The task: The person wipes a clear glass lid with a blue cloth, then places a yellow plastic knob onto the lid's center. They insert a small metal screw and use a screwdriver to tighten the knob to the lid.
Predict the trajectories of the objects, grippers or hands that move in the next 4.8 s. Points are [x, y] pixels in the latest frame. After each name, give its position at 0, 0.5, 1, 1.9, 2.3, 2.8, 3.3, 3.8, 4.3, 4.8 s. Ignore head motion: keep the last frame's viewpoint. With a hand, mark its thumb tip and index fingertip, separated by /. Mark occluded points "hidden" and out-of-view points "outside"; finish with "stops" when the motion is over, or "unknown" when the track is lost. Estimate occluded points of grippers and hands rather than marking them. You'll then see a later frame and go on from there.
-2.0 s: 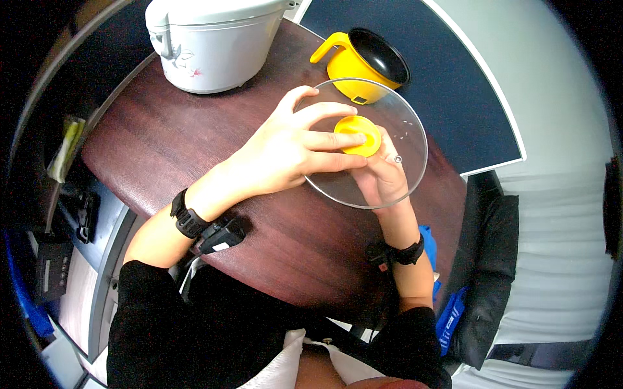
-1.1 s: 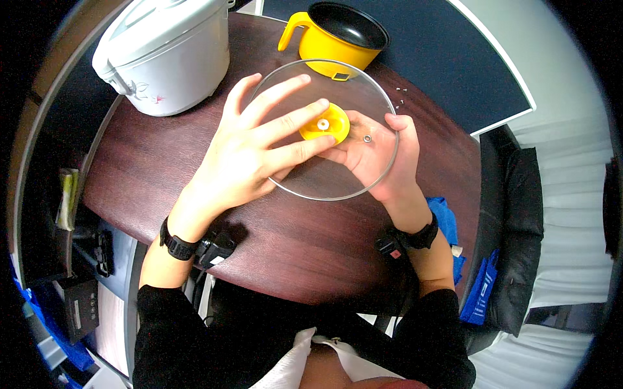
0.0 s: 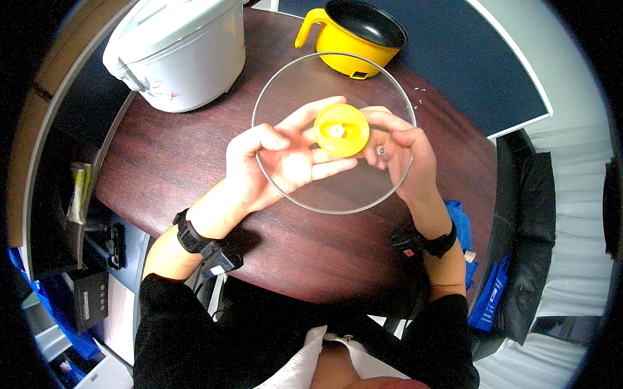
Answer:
left hand: [283, 137]/[344, 101] [282, 147]/[346, 104] [296, 146]/[344, 104] [292, 132]/[340, 98] [295, 138]/[339, 98] [300, 145]/[340, 100] [291, 155]/[339, 98] [303, 155]/[339, 101] stops
right hand: [397, 128]/[353, 118] [405, 131]/[354, 123] [394, 129]/[369, 122] stops

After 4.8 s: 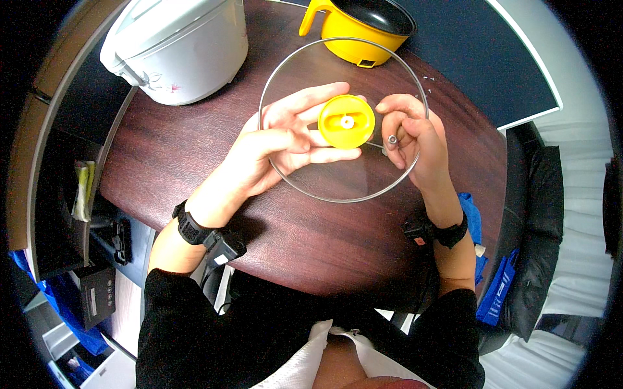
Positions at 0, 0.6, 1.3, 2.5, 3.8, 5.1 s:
clear glass lid: [344, 121] [345, 118] [339, 118] [336, 122] [344, 139] [346, 140]
yellow plastic knob: [346, 122] [347, 116] [340, 116] [336, 123] [337, 137] [339, 137]
small metal screw: hidden hidden hidden [343, 127] [340, 138] [339, 142]
left hand: [312, 144]/[345, 87] [300, 127]/[341, 88] [284, 131]/[335, 85] [298, 150]/[337, 97] [319, 168]/[348, 119] [318, 169]/[348, 117]
right hand: [404, 115]/[377, 110] [413, 96]/[383, 104] [428, 166]/[432, 158] [347, 134]/[353, 132] [343, 143]/[352, 142] [338, 146]/[339, 151]

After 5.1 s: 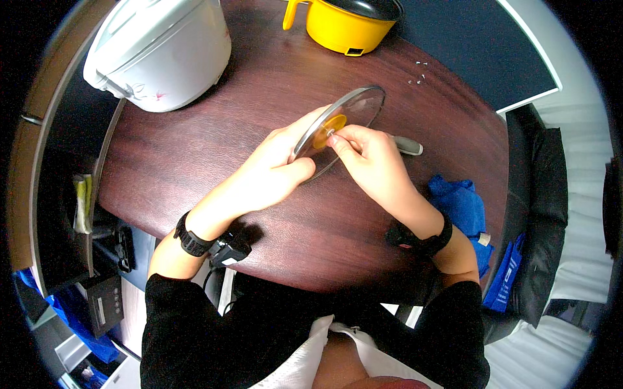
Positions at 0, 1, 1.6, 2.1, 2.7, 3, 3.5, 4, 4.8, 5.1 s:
clear glass lid: [336, 132] [337, 130] [334, 130] [335, 130] [333, 130] [332, 131] [329, 129] [333, 131] [343, 127] [335, 119]
yellow plastic knob: [329, 130] [330, 130] [329, 130] [330, 130] [327, 131] [327, 131] [324, 128] [328, 129] [339, 115] [330, 120]
left hand: [309, 165]/[338, 108] [312, 176]/[335, 110] [304, 169]/[335, 108] [301, 167]/[334, 110] [300, 169]/[334, 110] [299, 169]/[332, 109] [299, 165]/[328, 105] [298, 173]/[334, 110] [295, 167]/[335, 103] [300, 162]/[326, 91]
right hand: [330, 139]/[332, 144] [330, 143]/[338, 147] [329, 139]/[336, 145] [330, 139]/[337, 145] [326, 138]/[334, 148] [326, 136]/[324, 152] [328, 135]/[335, 138] [326, 133]/[324, 152] [333, 130]/[330, 144] [341, 125]/[331, 149]

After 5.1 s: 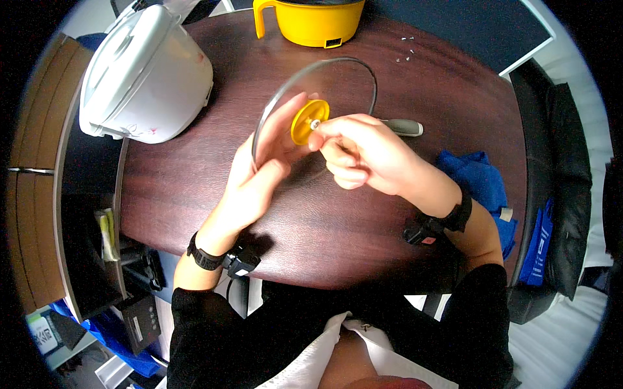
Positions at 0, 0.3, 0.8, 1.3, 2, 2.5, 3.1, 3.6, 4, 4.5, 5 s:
clear glass lid: [314, 119] [296, 113] [294, 108] [297, 109] [313, 123] [315, 125] [320, 128] [264, 95] [253, 86] [264, 83] [271, 89]
yellow plastic knob: [310, 122] [296, 114] [294, 106] [296, 106] [313, 123] [314, 126] [317, 129] [263, 95] [251, 85] [258, 85] [266, 88]
small metal screw: [315, 124] [301, 114] [295, 105] [296, 107] [318, 122] [319, 125] [324, 131] [267, 94] [254, 84] [261, 87] [269, 91]
gray-handled screwdriver: [388, 125] [388, 125] [388, 125] [388, 125] [388, 125] [388, 125] [386, 126] [384, 126] [440, 95] [375, 121] [371, 128]
left hand: [288, 169]/[300, 93] [266, 145]/[286, 88] [247, 144]/[282, 79] [251, 142]/[287, 79] [282, 156]/[308, 95] [296, 163]/[308, 99] [296, 171]/[308, 101] [219, 107]/[256, 71] [234, 97]/[243, 62] [249, 106]/[252, 63] [254, 113]/[259, 68]
right hand: [322, 124]/[317, 150] [327, 129]/[337, 126] [348, 81]/[371, 64] [350, 87]/[354, 94] [330, 132]/[331, 122] [324, 131]/[336, 126] [329, 124]/[343, 129] [388, 139]/[395, 111] [441, 98]/[433, 107] [382, 134]/[382, 118] [376, 138]/[378, 132]

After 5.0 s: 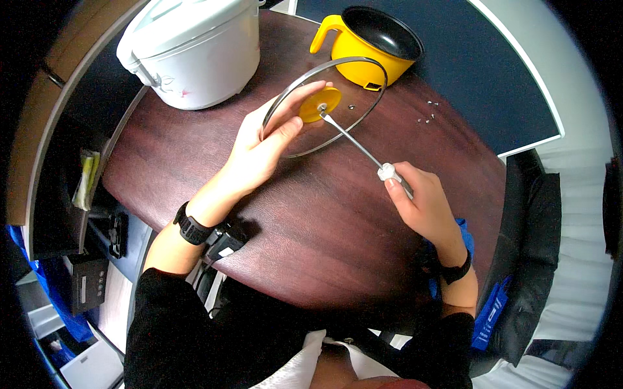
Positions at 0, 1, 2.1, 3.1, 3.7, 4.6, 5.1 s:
clear glass lid: [324, 107] [329, 110] [326, 106] [325, 107] [327, 111] [332, 114] [333, 120]
yellow plastic knob: [320, 104] [324, 107] [319, 104] [319, 104] [324, 110] [326, 111] [331, 120]
small metal screw: [322, 108] [327, 111] [323, 107] [322, 107] [327, 114] [330, 115] [333, 124]
gray-handled screwdriver: [386, 172] [391, 172] [372, 190] [379, 188] [391, 180] [373, 201] [396, 194]
left hand: [302, 121]/[321, 84] [307, 125]/[326, 87] [301, 125]/[320, 84] [302, 122]/[319, 83] [305, 124]/[323, 87] [304, 131]/[326, 94] [314, 128]/[329, 98]
right hand: [388, 182]/[389, 177] [393, 181]/[393, 186] [383, 180]/[363, 207] [385, 187]/[369, 206] [386, 191]/[392, 185] [378, 199]/[358, 219] [391, 203]/[396, 200]

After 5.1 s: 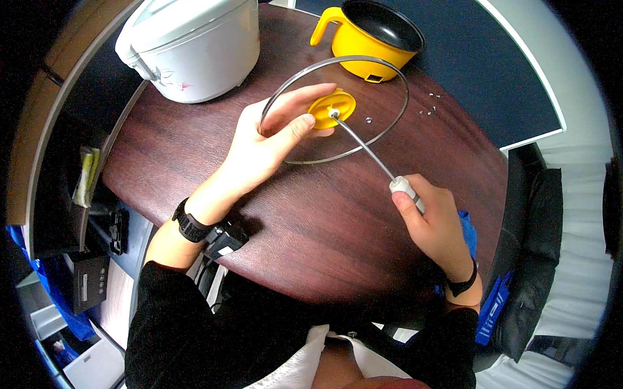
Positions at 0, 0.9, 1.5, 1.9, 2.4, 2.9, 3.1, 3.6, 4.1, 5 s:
gray-handled screwdriver: [398, 185] [390, 186] [389, 185] [378, 188] [395, 179] [378, 188] [386, 179] [378, 192] [390, 182] [379, 185]
right hand: [393, 194]/[398, 191] [383, 194]/[387, 194] [386, 192]/[385, 193] [386, 184]/[367, 208] [387, 190]/[396, 183] [388, 180]/[366, 206] [380, 187]/[385, 189] [380, 192]/[368, 214] [383, 190]/[392, 189] [378, 188]/[371, 202]

